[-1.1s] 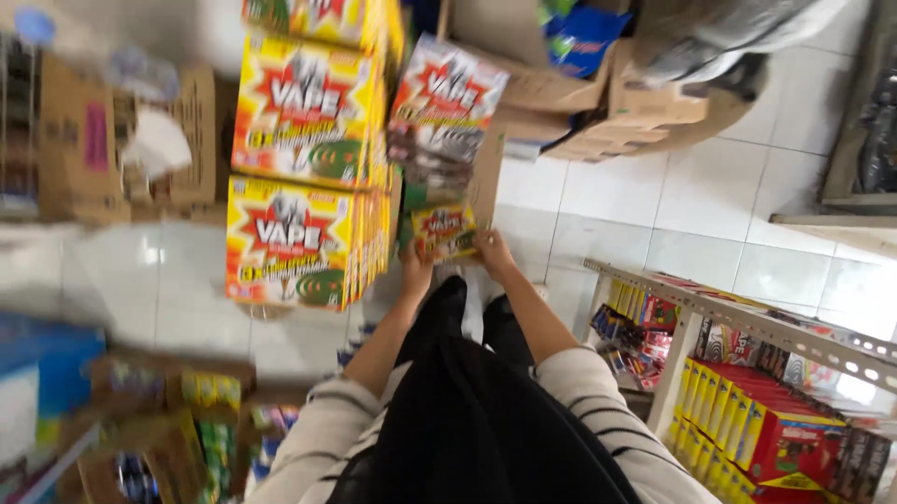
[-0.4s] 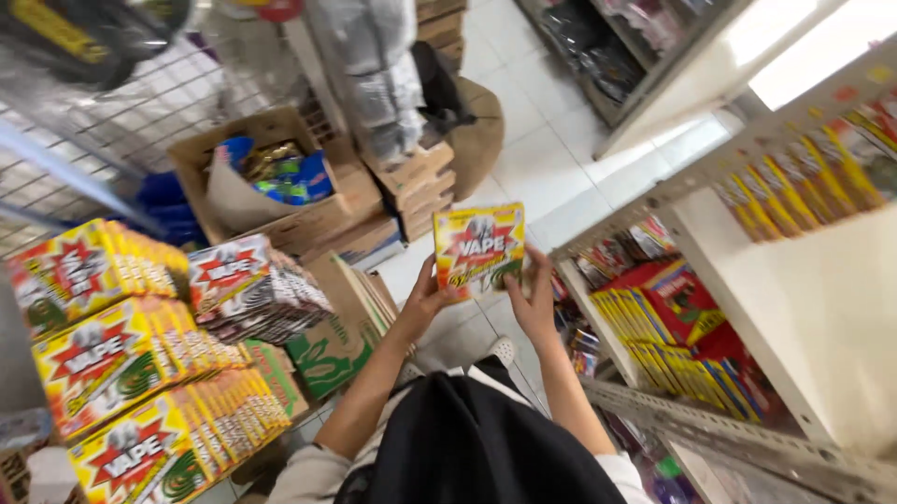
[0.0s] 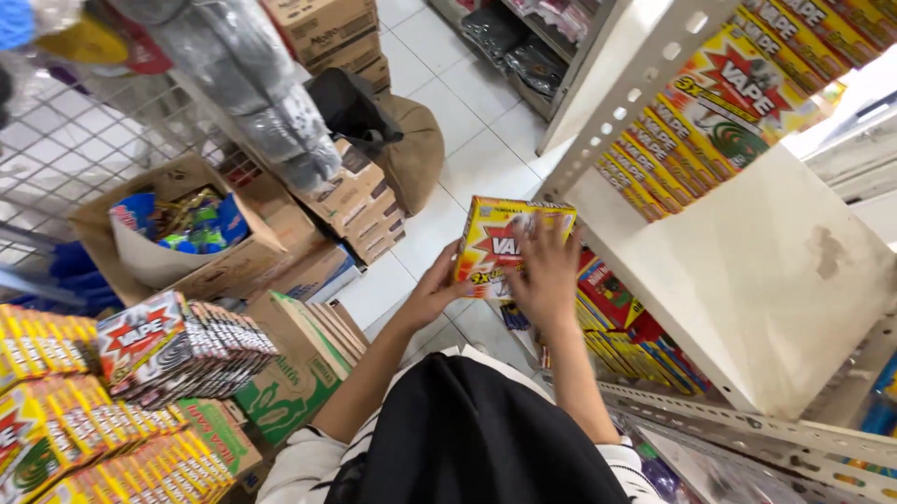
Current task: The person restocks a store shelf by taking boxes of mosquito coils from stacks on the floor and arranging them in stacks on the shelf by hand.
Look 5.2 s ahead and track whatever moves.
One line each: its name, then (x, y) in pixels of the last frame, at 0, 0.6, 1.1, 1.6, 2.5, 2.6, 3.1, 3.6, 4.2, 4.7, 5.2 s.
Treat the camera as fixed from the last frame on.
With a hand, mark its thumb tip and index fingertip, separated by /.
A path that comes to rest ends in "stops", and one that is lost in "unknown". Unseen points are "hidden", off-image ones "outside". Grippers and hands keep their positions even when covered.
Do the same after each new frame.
yellow VAPE mosquito coil box: (513, 246) (742, 175) (744, 95) (758, 72) (755, 70) (754, 69) (754, 69) hidden hidden hidden hidden
yellow VAPE mosquito coil box: outside outside outside outside outside outside outside outside outside outside (249, 364)
left hand: (470, 284)/(466, 239) (651, 187)/(661, 122) (685, 143)/(670, 80) (682, 105)/(662, 46) (678, 116)/(663, 55) (680, 134)/(669, 66) (526, 263)/(542, 238) outside outside outside (259, 411)/(222, 377)
right hand: (505, 266)/(517, 223) (687, 286)/(775, 243) (749, 177)/(808, 148) (717, 176)/(776, 140) (732, 184)/(751, 156) (732, 183)/(752, 156) (716, 201)/(730, 189) (373, 254)/(369, 238) outside (151, 499)/(146, 502) (259, 405)/(245, 359)

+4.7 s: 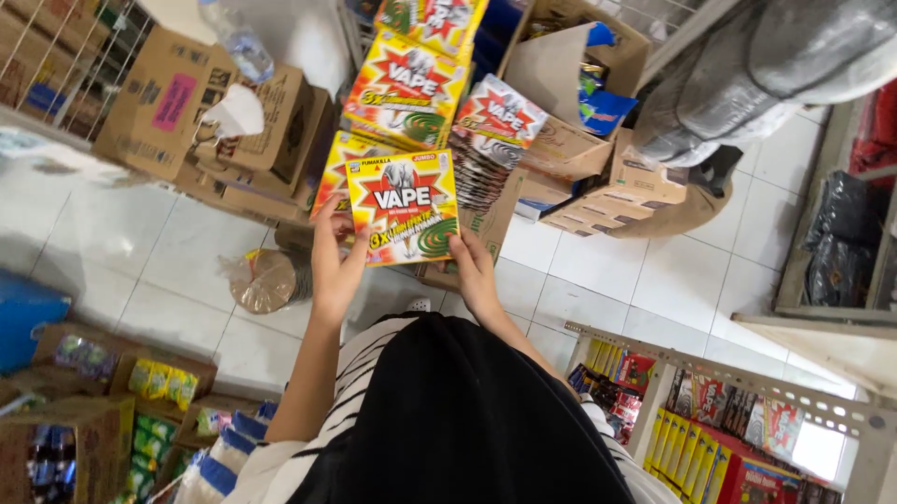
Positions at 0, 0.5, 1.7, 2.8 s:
yellow VAPE mosquito coil box: (404, 206) (642, 268) outside hidden
left hand: (368, 229)/(339, 194) (585, 291)/(586, 240) outside outside
right hand: (455, 238)/(440, 230) (645, 309)/(706, 288) outside outside

